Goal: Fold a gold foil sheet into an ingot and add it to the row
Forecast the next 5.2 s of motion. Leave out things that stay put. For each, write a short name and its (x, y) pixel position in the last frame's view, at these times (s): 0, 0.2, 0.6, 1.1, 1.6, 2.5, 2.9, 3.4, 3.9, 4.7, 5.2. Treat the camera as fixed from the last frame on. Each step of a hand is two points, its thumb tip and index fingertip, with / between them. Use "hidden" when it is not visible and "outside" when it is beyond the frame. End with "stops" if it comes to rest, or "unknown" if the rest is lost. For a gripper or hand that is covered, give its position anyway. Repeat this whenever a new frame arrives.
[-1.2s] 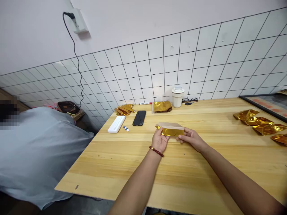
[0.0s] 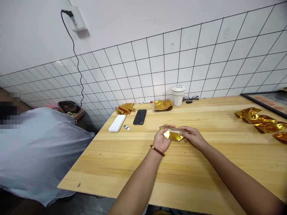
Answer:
gold foil sheet with tan backing: (173, 134) (173, 135) (174, 124) (173, 128) stops
left hand: (168, 130)/(167, 126) (167, 131)/(165, 129) (171, 128)/(169, 125) (167, 124)/(168, 124) (167, 128)/(163, 122) (184, 142)/(175, 130) (184, 141)/(173, 131) (152, 129)/(152, 123) (151, 127)/(155, 124) (134, 197)/(134, 202) outside
right hand: (179, 133)/(177, 129) (180, 133)/(177, 131) (182, 128)/(180, 122) (182, 128)/(183, 120) (185, 127)/(188, 118) (177, 137)/(173, 130) (181, 136)/(181, 130) stops

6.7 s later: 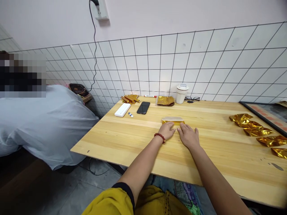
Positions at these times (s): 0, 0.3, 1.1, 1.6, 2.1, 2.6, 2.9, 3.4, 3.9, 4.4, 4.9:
left hand: (175, 129)/(176, 125) (175, 130)/(175, 127) (175, 130)/(174, 128) (179, 134)/(177, 127) (179, 135)/(178, 128) (179, 135)/(176, 128) (176, 131)/(173, 127) (179, 134)/(177, 128) (179, 133)/(177, 128) (172, 128)/(165, 122) (179, 133)/(175, 126)
right hand: (179, 128)/(180, 124) (180, 128)/(180, 124) (176, 130)/(176, 126) (180, 128)/(180, 128) (179, 128)/(179, 130) (179, 129)/(179, 128) (181, 128)/(180, 129) (181, 129)/(180, 127) (178, 130)/(178, 127) (180, 129)/(181, 126) (181, 129)/(185, 123)

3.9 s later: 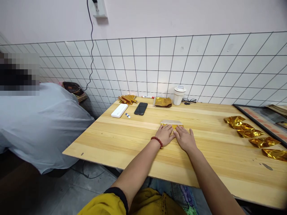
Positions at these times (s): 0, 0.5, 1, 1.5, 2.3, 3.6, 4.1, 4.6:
left hand: (176, 135)/(174, 129) (170, 130)/(162, 123) (176, 135)/(172, 127) (174, 133)/(171, 127) (173, 134)/(171, 126) (174, 132)/(169, 124) unknown
right hand: (175, 131)/(175, 128) (177, 131)/(179, 128) (179, 130)/(182, 125) (176, 131)/(175, 128) (172, 133)/(171, 128) (177, 131)/(178, 128) (178, 131)/(177, 128) (184, 129)/(182, 126)

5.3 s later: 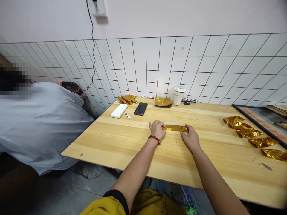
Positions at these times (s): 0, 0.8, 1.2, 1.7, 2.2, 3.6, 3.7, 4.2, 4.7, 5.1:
left hand: (163, 129)/(166, 127) (164, 131)/(166, 129) (167, 130)/(166, 125) (166, 128)/(165, 123) (166, 129)/(164, 121) (172, 133)/(170, 128) (172, 134)/(170, 130) (169, 131)/(168, 128) (169, 130)/(169, 130) (169, 128)/(168, 121)
right hand: (182, 131)/(185, 125) (184, 134)/(181, 132) (180, 131)/(183, 127) (180, 130)/(181, 131) (180, 132)/(185, 124) (178, 132)/(181, 127) (178, 132)/(181, 127) (179, 132)/(183, 128) (180, 132)/(184, 126) (180, 129)/(186, 122)

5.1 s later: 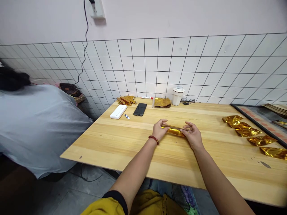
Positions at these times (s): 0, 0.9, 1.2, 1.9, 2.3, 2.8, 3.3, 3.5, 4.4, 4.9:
gold foil sheet with tan backing: (174, 131) (181, 127) (180, 129) (175, 133) (173, 130) (175, 124) (173, 127) (174, 127) (172, 126) (170, 126)
left hand: (169, 128)/(168, 121) (174, 133)/(168, 116) (173, 129)/(169, 126) (169, 126)/(168, 120) (168, 125)/(163, 116) (170, 124)/(165, 119) (172, 128)/(171, 120) (173, 128)/(172, 121) (173, 127)/(171, 121) (170, 123)/(168, 122)
right hand: (180, 129)/(185, 122) (189, 125)/(194, 123) (187, 126)/(188, 123) (178, 131)/(181, 125) (179, 130)/(180, 124) (182, 128)/(184, 123) (182, 127)/(182, 127) (184, 126)/(184, 126) (177, 130)/(179, 125) (179, 128)/(179, 124)

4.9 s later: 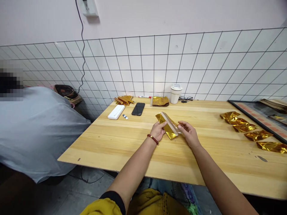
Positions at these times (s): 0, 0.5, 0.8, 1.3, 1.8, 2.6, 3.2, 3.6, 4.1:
left hand: (168, 122)/(167, 121) (164, 118)/(164, 118) (169, 123)/(168, 120) (169, 124)/(168, 118) (164, 120)/(164, 117) (170, 122)/(168, 121) (169, 125)/(166, 119) (164, 118)/(164, 115) (171, 126)/(169, 120)
right hand: (178, 126)/(178, 122) (175, 128)/(176, 123) (176, 128)/(176, 126) (175, 129)/(176, 124) (178, 127)/(179, 124) (177, 127)/(178, 126) (181, 128)/(178, 128) (181, 132)/(176, 128) (178, 128)/(177, 126)

